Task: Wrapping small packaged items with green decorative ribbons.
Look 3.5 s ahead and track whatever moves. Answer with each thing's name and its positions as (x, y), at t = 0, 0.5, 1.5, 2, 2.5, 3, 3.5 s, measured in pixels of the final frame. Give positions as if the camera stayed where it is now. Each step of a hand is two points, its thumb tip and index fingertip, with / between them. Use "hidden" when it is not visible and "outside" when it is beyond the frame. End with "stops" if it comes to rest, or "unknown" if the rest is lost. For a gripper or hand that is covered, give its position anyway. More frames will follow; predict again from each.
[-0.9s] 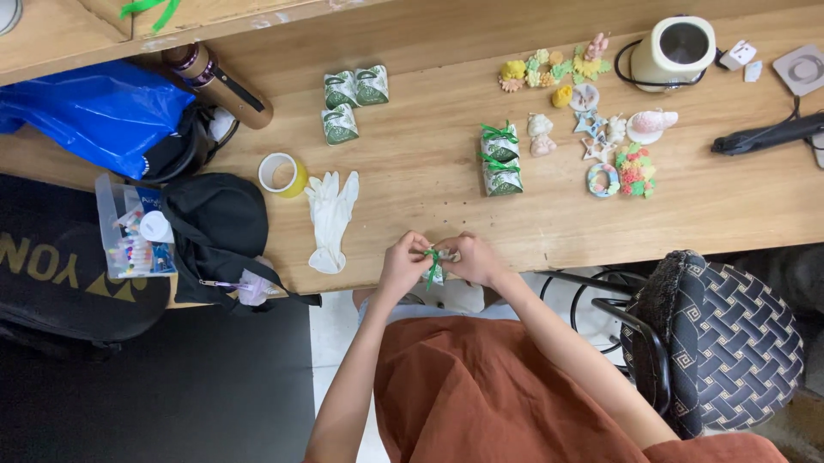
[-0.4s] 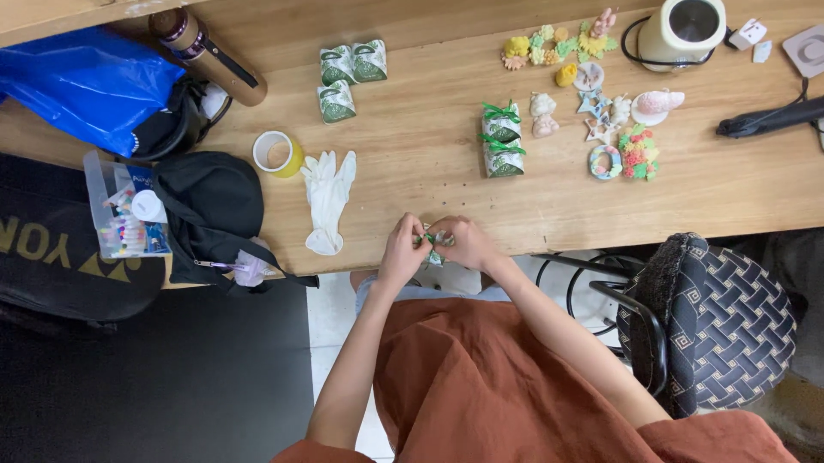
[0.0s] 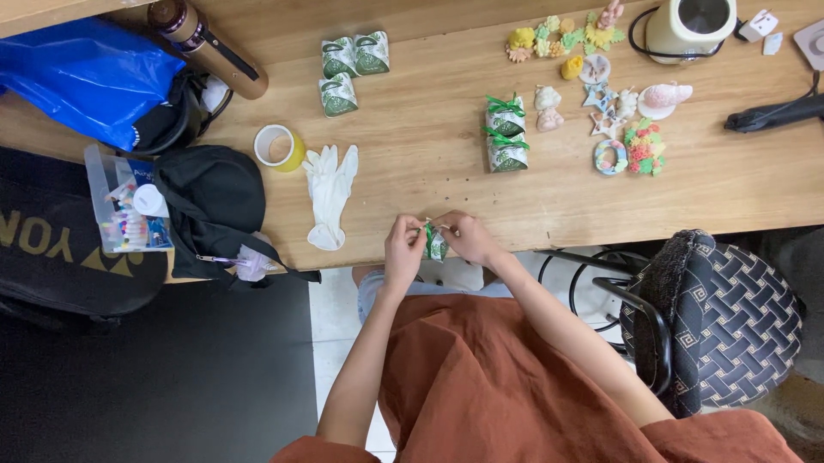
small green-and-white gift box with green ribbon: (435, 243) (434, 247) (425, 241) (449, 244) (511, 194) (507, 193) (495, 212)
left hand: (424, 230)/(418, 226) (426, 233)/(419, 226) (393, 243)/(381, 231) (391, 253)/(381, 240) (424, 264)/(419, 253) (432, 272)/(430, 261) (430, 286)/(426, 261)
right hand: (442, 232)/(433, 222) (440, 233)/(438, 228) (450, 238)/(448, 216) (462, 242)/(459, 236) (520, 191)/(516, 183) (521, 209)/(529, 183) (518, 229)/(493, 201)

